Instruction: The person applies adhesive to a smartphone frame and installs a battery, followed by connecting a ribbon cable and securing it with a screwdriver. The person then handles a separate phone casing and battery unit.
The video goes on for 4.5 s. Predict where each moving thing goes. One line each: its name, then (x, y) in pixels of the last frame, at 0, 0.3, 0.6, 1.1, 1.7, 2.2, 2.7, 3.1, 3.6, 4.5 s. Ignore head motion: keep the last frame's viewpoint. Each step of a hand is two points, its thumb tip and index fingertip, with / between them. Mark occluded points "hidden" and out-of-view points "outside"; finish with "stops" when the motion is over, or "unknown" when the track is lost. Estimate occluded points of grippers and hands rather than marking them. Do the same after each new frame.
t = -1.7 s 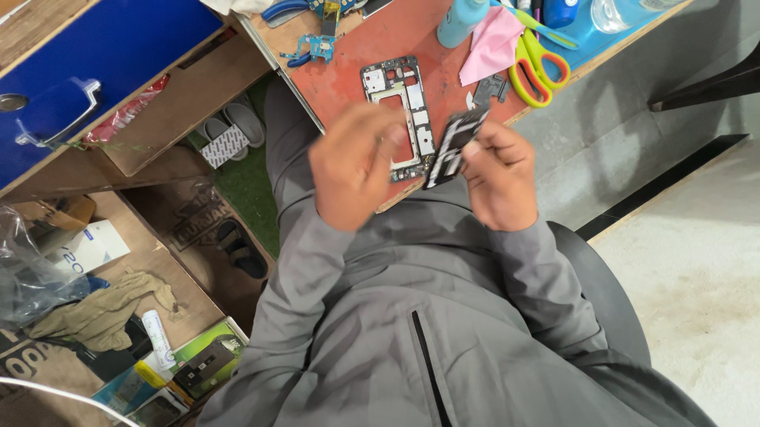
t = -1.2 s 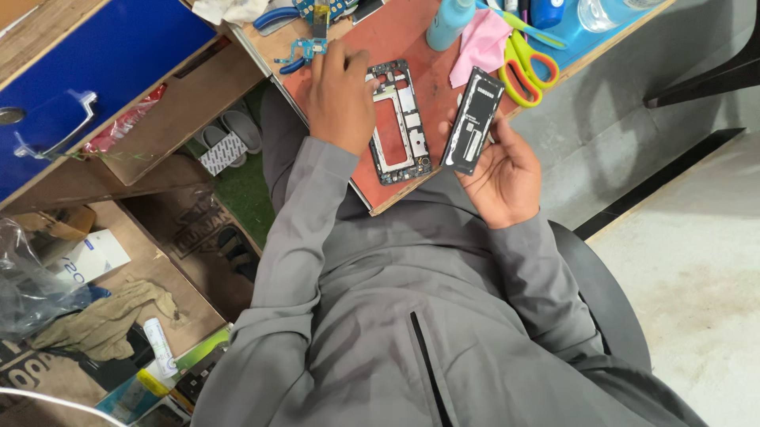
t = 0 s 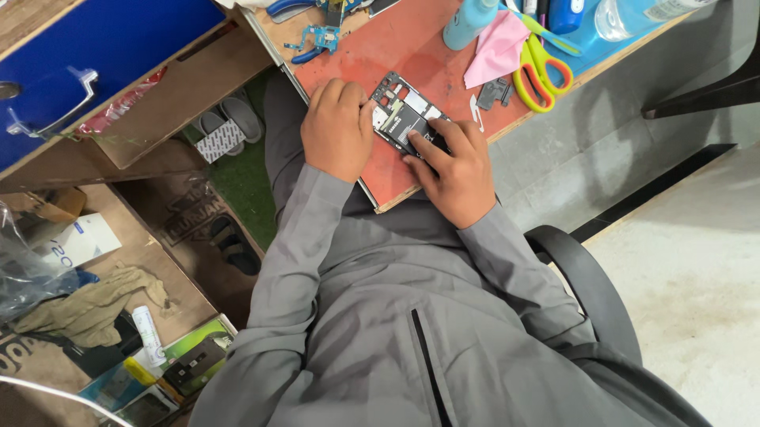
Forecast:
left hand: (372, 104)/(360, 105) (382, 113)/(362, 109) (391, 127)/(365, 110) (389, 138)/(359, 110) stops
right hand: (410, 162)/(412, 133) (407, 160)/(410, 133) (407, 160)/(410, 130) (466, 146)/(475, 110) (437, 164)/(472, 138) (440, 163)/(459, 136) (454, 153)/(468, 132) (442, 169)/(444, 174) (460, 159)/(449, 174) (463, 156)/(464, 148)

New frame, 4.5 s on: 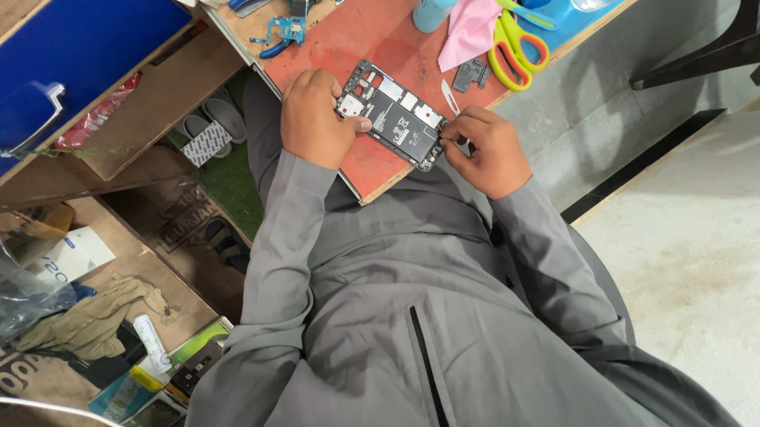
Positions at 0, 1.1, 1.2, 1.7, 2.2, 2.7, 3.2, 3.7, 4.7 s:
black phone battery: (401, 128) (377, 129) (379, 131) (362, 137) (363, 128) stops
open smartphone frame: (395, 116) (371, 117) (373, 120) (362, 127) (366, 124) stops
left hand: (368, 126)/(333, 98) (359, 126)/(329, 101) (364, 128)/(326, 103) (351, 124)/(345, 99) (376, 163)/(369, 133) (378, 163)/(370, 152) (375, 177)/(375, 150) (375, 171)/(370, 145) (377, 167)/(370, 145)
right hand: (446, 144)/(447, 136) (416, 163)/(434, 126) (408, 172)/(437, 103) (382, 198)/(405, 142) (378, 178)/(393, 137) (383, 190)/(405, 164) (380, 182)/(382, 151) (381, 176)/(386, 146) (379, 171)/(382, 144)

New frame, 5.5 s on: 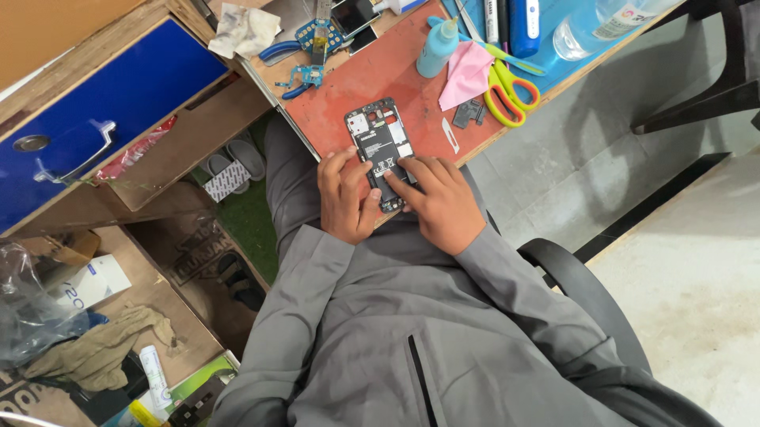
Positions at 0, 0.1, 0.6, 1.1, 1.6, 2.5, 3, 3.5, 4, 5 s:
left hand: (378, 189)/(366, 163) (373, 190)/(364, 163) (369, 214)/(361, 183) (300, 358)/(273, 346) (316, 367)/(290, 357) (294, 341)/(268, 335) (282, 338)/(251, 330) (268, 333)/(239, 326) (271, 327)/(245, 326) (274, 317)/(251, 321)
right hand: (407, 205)/(385, 172) (405, 208)/(384, 174) (443, 216)/(435, 183) (545, 298)/(552, 255) (550, 319)/(559, 291) (478, 121)/(460, 116) (467, 124)/(454, 127) (473, 155)/(463, 155) (473, 151)/(470, 150) outside

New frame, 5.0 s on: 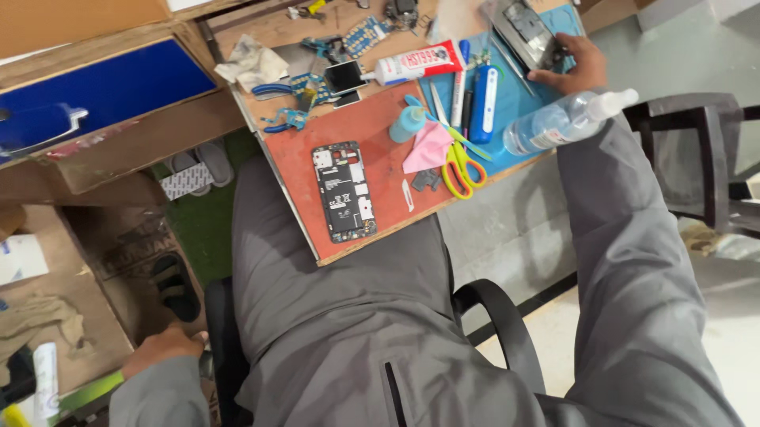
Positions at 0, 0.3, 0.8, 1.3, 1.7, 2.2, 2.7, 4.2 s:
blue phone motherboard: (304, 101) (304, 101) (304, 101) (304, 101) (304, 101) (304, 101) (304, 101) (288, 118)
gray phone casing: (526, 34) (531, 36) (539, 31) (543, 43) (534, 52) (521, 88) stops
left hand: (204, 333)/(177, 333) (201, 328)/(177, 330) (204, 326)/(178, 331) (205, 321)/(179, 333) (208, 323)/(180, 332) (216, 325)/(189, 327) (238, 288)/(238, 283) (266, 150)/(265, 144)
right hand: (531, 77)/(561, 30) (541, 83)/(563, 51) (559, 76)/(579, 55) (562, 92)/(580, 73) (551, 98)/(570, 63) (602, 177)/(622, 167) (460, 226)/(458, 230) (414, 234)/(420, 229)

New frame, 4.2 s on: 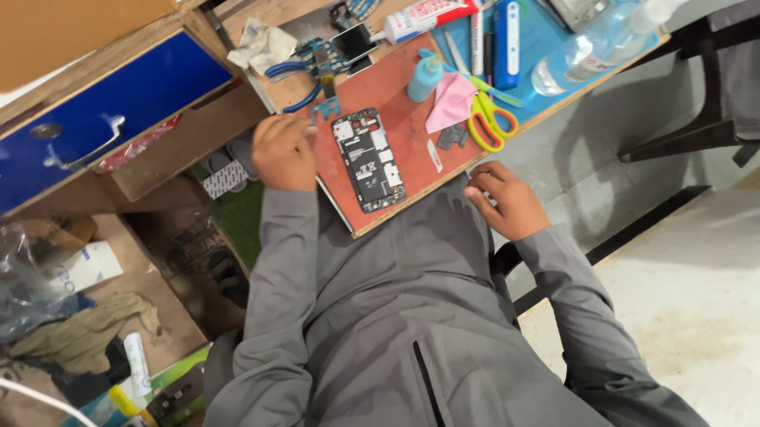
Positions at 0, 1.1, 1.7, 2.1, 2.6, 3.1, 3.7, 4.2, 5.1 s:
blue phone motherboard: (327, 83) (388, 156) (381, 160) (384, 160) (387, 157) (389, 159) (390, 159) (392, 157) (382, 166)
left hand: (305, 128)/(304, 121) (374, 223)/(374, 202) (369, 220)/(372, 203) (367, 221)/(372, 206) (364, 219)/(374, 206) (368, 223)/(372, 214) (368, 219)/(369, 209) (369, 219)/(373, 208) (375, 218)/(369, 208)
right hand: (468, 192)/(472, 187) (401, 213)/(387, 178) (400, 209)/(389, 186) (404, 208)/(395, 196) (404, 204)/(402, 188) (406, 211)/(402, 193) (403, 207)/(397, 183) (396, 199)/(402, 172) (385, 204)/(396, 175)

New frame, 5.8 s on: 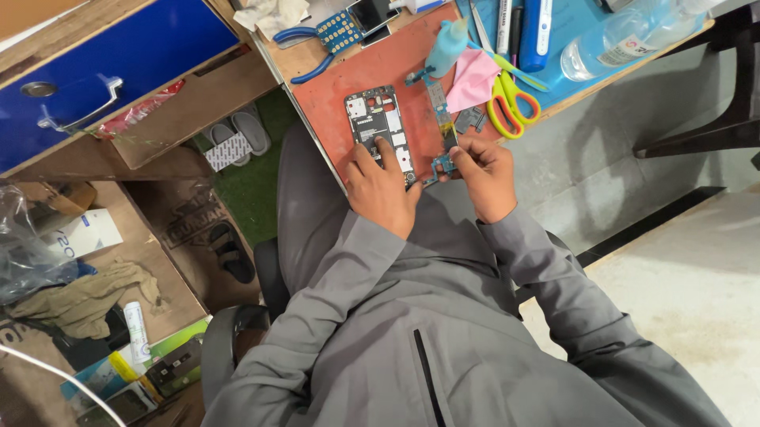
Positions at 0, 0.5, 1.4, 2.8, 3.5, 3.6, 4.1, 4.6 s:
blue phone motherboard: (443, 120) (406, 138) (411, 181) (354, 143) (393, 132) (397, 124) (390, 131) (387, 138)
left hand: (418, 188)/(376, 139) (398, 198)/(381, 153) (388, 204)/(383, 181) (361, 170)/(355, 164) (404, 160)/(392, 151) (411, 163)/(403, 149) (384, 196)/(385, 185) (396, 197)/(385, 181)
right hand: (455, 149)/(444, 152) (421, 168)/(410, 156) (452, 169)/(425, 166) (399, 195)/(397, 173) (399, 195)/(406, 166) (408, 184)/(410, 163) (409, 178)/(407, 161) (418, 174)/(412, 172)

